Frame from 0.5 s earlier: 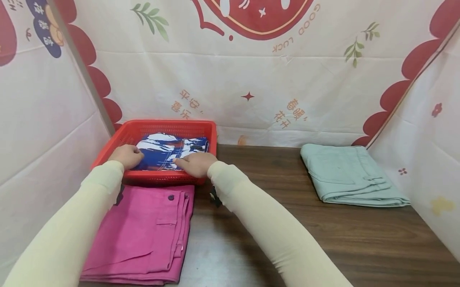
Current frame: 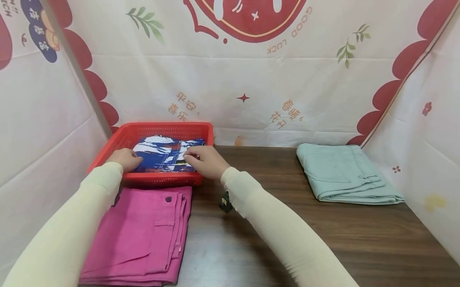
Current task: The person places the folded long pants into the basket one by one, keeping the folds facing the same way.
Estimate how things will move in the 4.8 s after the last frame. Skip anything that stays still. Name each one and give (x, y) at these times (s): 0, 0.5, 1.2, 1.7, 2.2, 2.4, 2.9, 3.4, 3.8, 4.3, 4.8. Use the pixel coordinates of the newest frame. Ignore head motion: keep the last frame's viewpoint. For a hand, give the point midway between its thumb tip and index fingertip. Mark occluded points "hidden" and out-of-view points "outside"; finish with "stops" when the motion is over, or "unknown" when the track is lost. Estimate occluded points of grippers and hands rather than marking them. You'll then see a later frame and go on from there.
left hand: (147, 160) (152, 167) (146, 148) (142, 144) (208, 166) (227, 179) (258, 187) (269, 178) (278, 172) (289, 175) (292, 180)
right hand: (190, 159) (227, 160) (259, 169) (289, 171) (322, 179) (330, 182) (359, 175) (384, 170) (390, 171) (386, 171) (381, 176)

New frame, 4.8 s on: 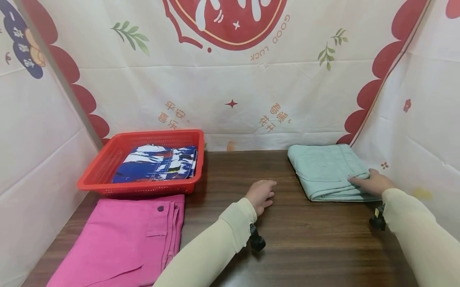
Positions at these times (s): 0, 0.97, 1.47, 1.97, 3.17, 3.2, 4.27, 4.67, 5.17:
mint green folded pants: (333, 172) (325, 178) (315, 186) (308, 189) (304, 195) stops
left hand: (282, 181) (285, 180) (283, 180) (283, 180) (277, 185) (278, 185) (276, 188) stops
right hand: (369, 173) (360, 182) (351, 187) (344, 189) (336, 183) stops

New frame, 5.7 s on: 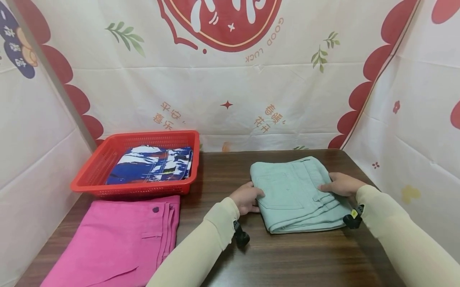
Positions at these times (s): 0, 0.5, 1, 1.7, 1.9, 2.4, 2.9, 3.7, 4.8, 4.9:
mint green folded pants: (296, 195) (296, 194) (297, 193) (294, 191) (293, 188) (290, 185) (285, 183) (276, 180) (264, 175) (264, 175)
left hand: (271, 189) (270, 190) (270, 189) (266, 186) (264, 183) (261, 176) (255, 172) (245, 167) (231, 164) (230, 164)
right hand: (328, 183) (328, 183) (330, 181) (327, 179) (326, 178) (323, 174) (318, 174) (312, 172) (302, 168) (301, 167)

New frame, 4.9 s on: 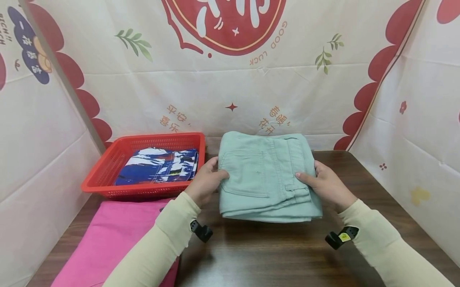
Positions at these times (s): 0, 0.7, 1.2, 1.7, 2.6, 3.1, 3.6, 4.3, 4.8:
mint green folded pants: (268, 176) (260, 173) (255, 171) (250, 170) (242, 167) (235, 163) (227, 163) (217, 162) (212, 159)
left hand: (235, 165) (227, 163) (221, 162) (215, 163) (206, 159) (200, 155) (192, 155) (182, 154) (178, 152)
right hand: (306, 168) (300, 164) (295, 162) (289, 161) (281, 156) (275, 152) (267, 153) (256, 152) (251, 149)

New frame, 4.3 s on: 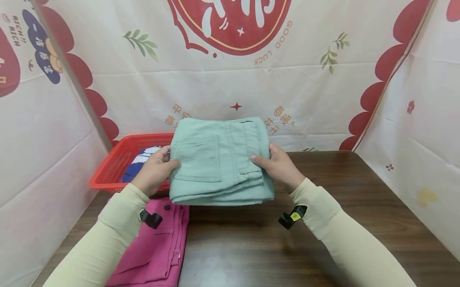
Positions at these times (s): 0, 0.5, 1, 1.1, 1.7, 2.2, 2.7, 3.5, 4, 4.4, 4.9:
mint green folded pants: (221, 161) (216, 158) (210, 155) (209, 154) (198, 151) (189, 145) (180, 141) (166, 138) (161, 138) (160, 140) (155, 144)
left hand: (186, 153) (182, 151) (176, 149) (175, 148) (165, 143) (157, 138) (149, 137) (133, 134) (127, 133) (126, 135) (122, 139)
right hand: (260, 151) (255, 148) (250, 145) (248, 144) (238, 142) (229, 136) (221, 134) (207, 129) (201, 130) (199, 134) (195, 140)

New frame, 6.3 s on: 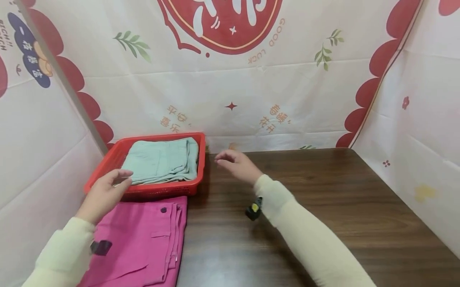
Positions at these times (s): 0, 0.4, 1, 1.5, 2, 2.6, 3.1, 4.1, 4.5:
pink folded pants: (131, 245) (131, 245) (131, 245) (129, 246) (134, 247) (174, 242) stops
left hand: (139, 176) (123, 227) (96, 238) (98, 234) (107, 240) (143, 231) (147, 230) stops
right hand: (224, 161) (305, 178) (387, 241) (372, 228) (357, 214) (308, 208) (260, 205) (220, 221) (219, 222)

